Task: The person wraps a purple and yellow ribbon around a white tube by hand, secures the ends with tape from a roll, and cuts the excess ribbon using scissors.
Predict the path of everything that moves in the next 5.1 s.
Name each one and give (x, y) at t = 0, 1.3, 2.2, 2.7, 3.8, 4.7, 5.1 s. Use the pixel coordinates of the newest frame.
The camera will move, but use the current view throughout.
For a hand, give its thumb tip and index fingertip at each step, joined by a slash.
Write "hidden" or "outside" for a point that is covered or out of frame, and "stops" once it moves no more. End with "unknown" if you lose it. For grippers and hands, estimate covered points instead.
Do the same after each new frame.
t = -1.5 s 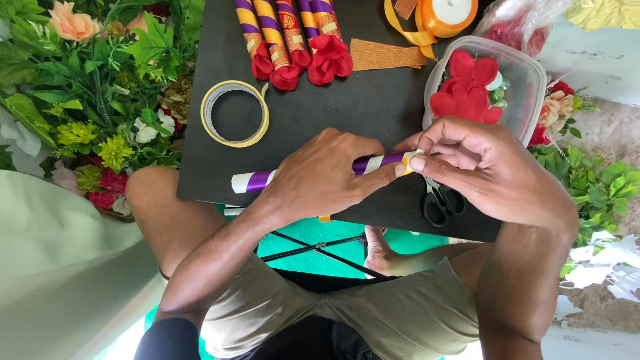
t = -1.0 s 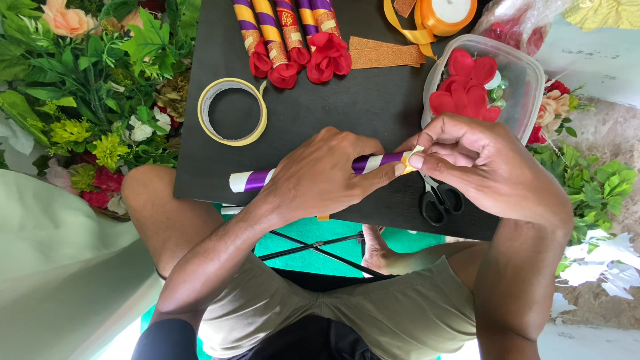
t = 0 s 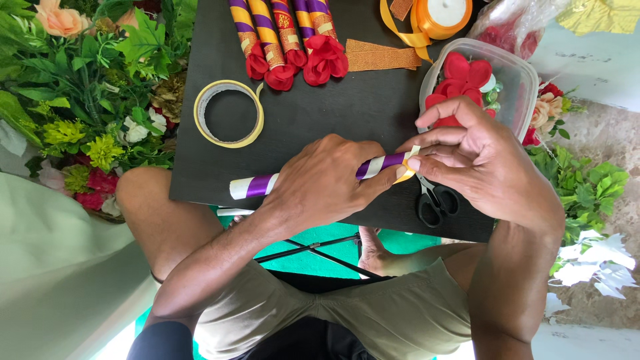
white tube with purple spiral ribbon: (324, 173) (322, 166) (328, 163) (330, 159) (349, 156) stops
yellow satin ribbon strip: (404, 174) (404, 144) (407, 142) (408, 138) (407, 161) (413, 164) (411, 165)
left hand: (400, 168)/(368, 181) (397, 149)/(367, 154) (400, 147)/(371, 151) (399, 144)/(374, 144) (384, 92)/(380, 130) (381, 95)/(379, 133) (377, 99)/(389, 123)
right hand: (416, 167)/(420, 131) (420, 132)/(418, 129) (412, 128)/(414, 131) (429, 113)/(422, 118) (399, 125)/(400, 136) stops

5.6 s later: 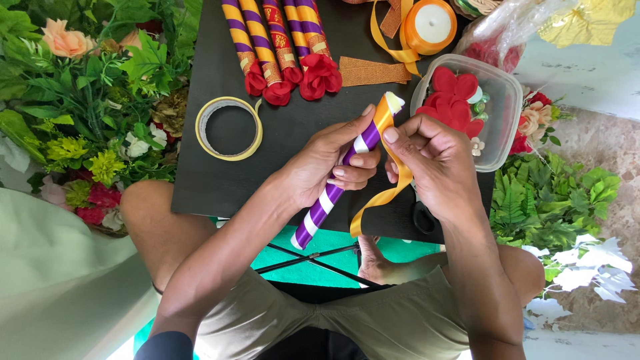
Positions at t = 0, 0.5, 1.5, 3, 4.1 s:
white tube with purple spiral ribbon: (347, 171) (346, 170) (346, 162) (349, 167) (354, 157)
left hand: (373, 109)/(381, 137) (371, 108)/(375, 141) (372, 105)/(375, 151) (365, 107)/(371, 155) (360, 106)/(367, 151)
right hand: (388, 135)/(386, 144) (382, 134)/(385, 113) (378, 133)/(377, 137) (379, 138)/(374, 133) (382, 130)/(381, 136)

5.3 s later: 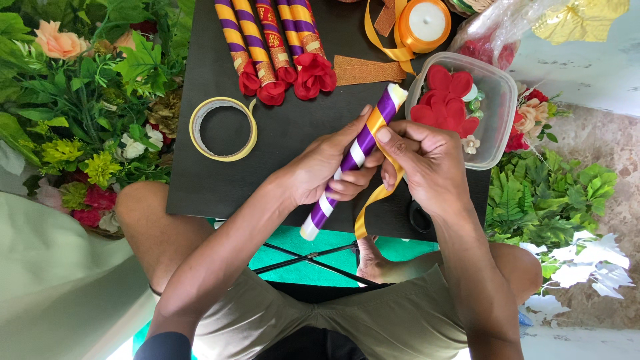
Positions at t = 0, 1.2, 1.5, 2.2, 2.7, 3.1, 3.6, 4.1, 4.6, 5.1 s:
white tube with purple spiral ribbon: (352, 162) (353, 152) (354, 153) (353, 156) (358, 146) (356, 143) (356, 143) (358, 148) (360, 151) (364, 141)
left hand: (360, 106)/(367, 160) (354, 111)/(360, 150) (355, 108)/(360, 152) (362, 104)/(361, 158) (366, 113)/(366, 160) (353, 109)/(358, 151) (354, 111)/(361, 148) (355, 104)/(360, 153) (362, 106)/(367, 160) (370, 113)/(370, 159)

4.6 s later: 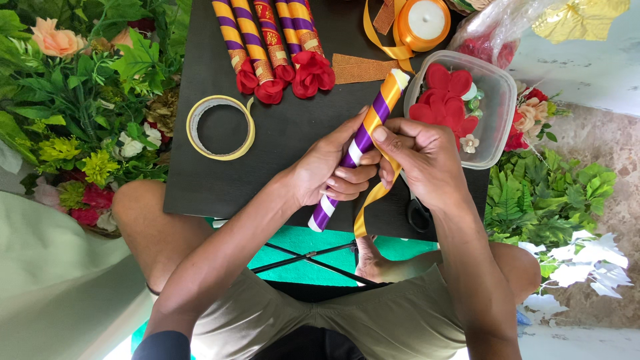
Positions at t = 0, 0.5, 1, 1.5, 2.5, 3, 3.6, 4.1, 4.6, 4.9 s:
white tube with purple spiral ribbon: (358, 150) (363, 140) (359, 136) (359, 139) (364, 136) (361, 129) (362, 132) (362, 135) (369, 130) (365, 125)
right hand: (373, 134)/(368, 141) (377, 127)/(372, 129) (372, 130)/(370, 135) (371, 130)/(371, 138) (376, 127)/(371, 134) (373, 129)/(370, 135) (375, 130)/(373, 140) (373, 132)/(369, 128) (378, 127)/(374, 133) (374, 130)/(371, 134)

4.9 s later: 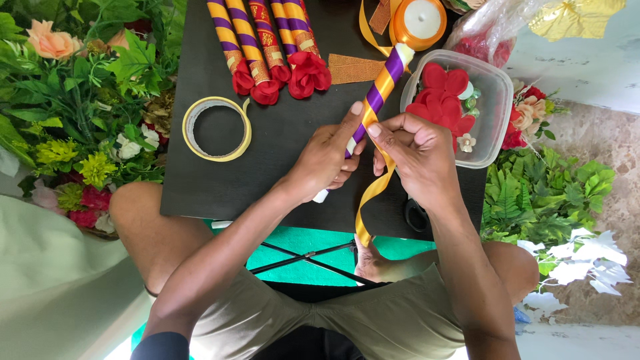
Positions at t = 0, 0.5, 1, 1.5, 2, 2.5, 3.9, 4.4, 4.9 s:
white tube with purple spiral ribbon: (361, 124) (360, 123) (363, 128) (367, 130) (370, 120) (366, 117) (374, 119) (365, 108) (364, 108)
left hand: (358, 103)/(359, 151) (350, 101)/(357, 146) (355, 103)/(354, 152) (360, 103)/(369, 161) (363, 109)/(364, 155) (352, 107)/(357, 148) (365, 104)/(368, 159) (356, 100)/(355, 149) (349, 107)/(353, 145)

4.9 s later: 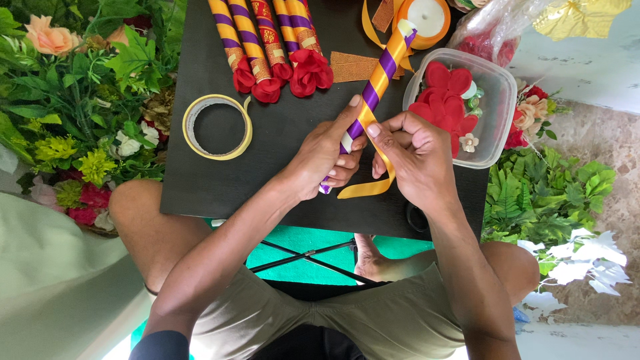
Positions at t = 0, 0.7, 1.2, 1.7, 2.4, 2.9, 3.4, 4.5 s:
white tube with purple spiral ribbon: (366, 107) (368, 112) (373, 115) (378, 110) (371, 105) (369, 106) (373, 110) (368, 130)
yellow satin ribbon strip: (381, 152) (383, 155) (385, 157) (383, 158) (383, 153) (383, 154) (382, 159) (388, 171)
left hand: (350, 106)/(354, 144) (353, 97)/(353, 147) (359, 102)/(357, 154) (363, 108)/(361, 156) (358, 103)/(358, 149) (347, 112)/(355, 142) (351, 103)/(356, 150) (376, 139)/(370, 145)
right hand: (371, 128)/(371, 137) (370, 131)/(369, 137) (370, 135)/(363, 136) (372, 131)/(367, 137) (373, 130)/(370, 138) (370, 130)/(367, 136) (367, 133)/(364, 125) (371, 158)/(369, 157)

